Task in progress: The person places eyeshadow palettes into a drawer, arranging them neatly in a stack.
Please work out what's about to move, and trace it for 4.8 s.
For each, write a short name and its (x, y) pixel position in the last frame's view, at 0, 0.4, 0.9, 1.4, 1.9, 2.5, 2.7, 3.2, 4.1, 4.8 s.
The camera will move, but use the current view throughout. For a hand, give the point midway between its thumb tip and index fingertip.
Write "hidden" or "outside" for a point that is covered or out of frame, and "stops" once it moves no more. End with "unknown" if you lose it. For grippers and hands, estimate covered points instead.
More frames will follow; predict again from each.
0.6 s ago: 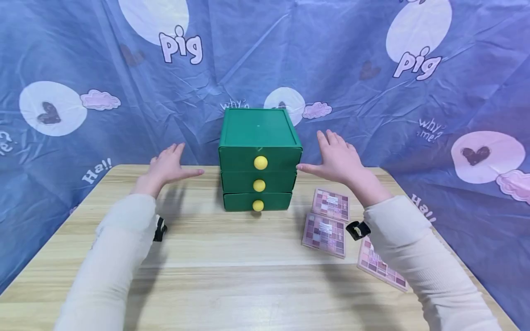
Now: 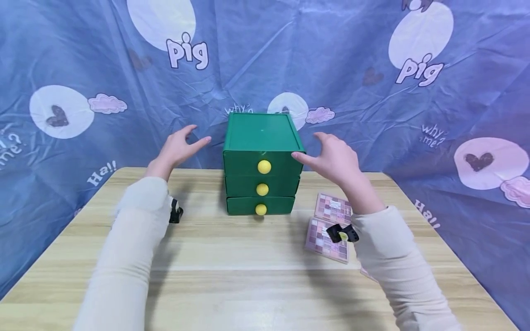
green top drawer with yellow knob: (264, 163) (264, 163) (264, 163) (264, 163) (264, 163) (263, 161) (264, 162) (264, 165) (266, 174) (266, 180)
left hand: (206, 130) (213, 124) (220, 119) (229, 124) (232, 125) stops
right hand: (309, 144) (299, 148) (294, 152) (283, 163) (268, 167) (265, 166) (266, 167) (267, 171) (268, 184) (269, 194)

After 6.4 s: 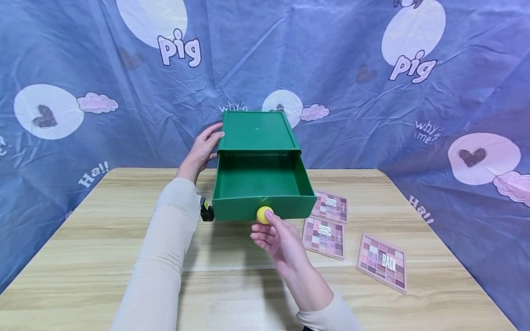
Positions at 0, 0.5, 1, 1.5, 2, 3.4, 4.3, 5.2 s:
right hand: (266, 216) (265, 219) (266, 221) (275, 233) (308, 235) (389, 250) (399, 267) (401, 266)

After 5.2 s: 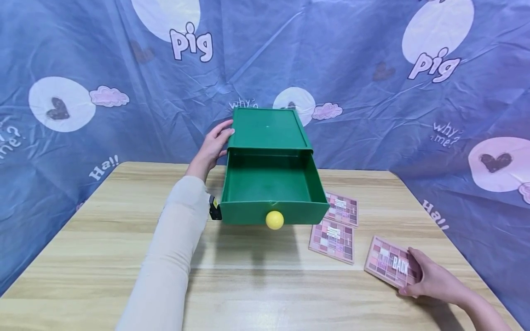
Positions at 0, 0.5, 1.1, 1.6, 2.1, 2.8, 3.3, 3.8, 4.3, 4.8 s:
pink eyeshadow palette with large BACK lettering: (391, 265) (392, 257) (392, 233) (392, 209) (381, 186) (348, 166) (324, 163) (297, 164) (278, 171) (265, 175)
right hand: (414, 273) (415, 264) (417, 238) (418, 213) (407, 191) (372, 168) (346, 162) (317, 163) (297, 169) (283, 172)

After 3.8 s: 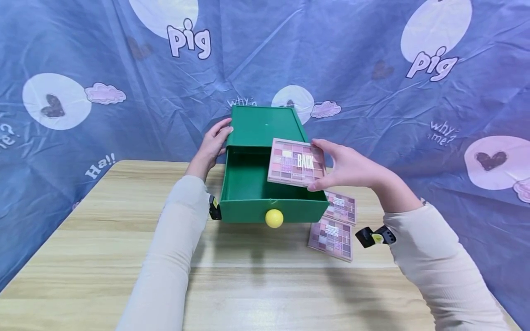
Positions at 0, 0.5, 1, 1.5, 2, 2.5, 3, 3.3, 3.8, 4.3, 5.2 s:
pink eyeshadow palette with large BACK lettering: (296, 164) (278, 171) (264, 174) (254, 178) (252, 182) (250, 185) (250, 186) stops
right hand: (317, 162) (297, 168) (282, 171) (273, 173) (270, 177) (268, 180) (267, 184) (265, 188) (264, 188) (267, 176) (306, 151)

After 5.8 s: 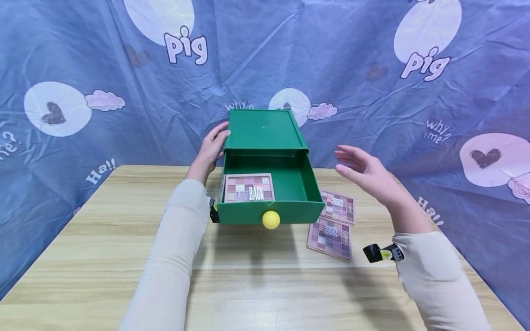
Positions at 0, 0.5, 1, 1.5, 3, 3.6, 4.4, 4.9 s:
right hand: (344, 157) (347, 188) (347, 210) (347, 228) (346, 243) (346, 244) (347, 243) (352, 236)

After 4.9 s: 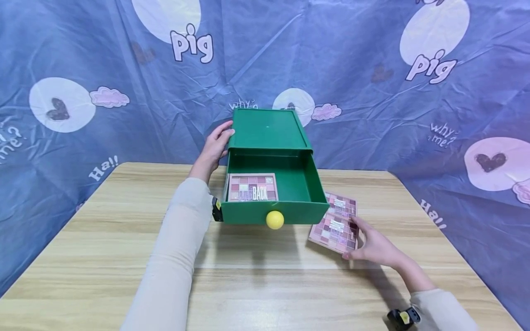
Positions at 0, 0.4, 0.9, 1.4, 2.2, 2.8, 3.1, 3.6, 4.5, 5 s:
pink eyeshadow palette with small white lettering: (334, 234) (340, 222) (350, 208) (355, 191) (352, 168) (325, 154) (309, 155) (285, 158) (263, 178) (258, 183)
right hand: (355, 237) (363, 226) (373, 211) (377, 196) (377, 171) (349, 157) (334, 156) (308, 160) (285, 175) (277, 179)

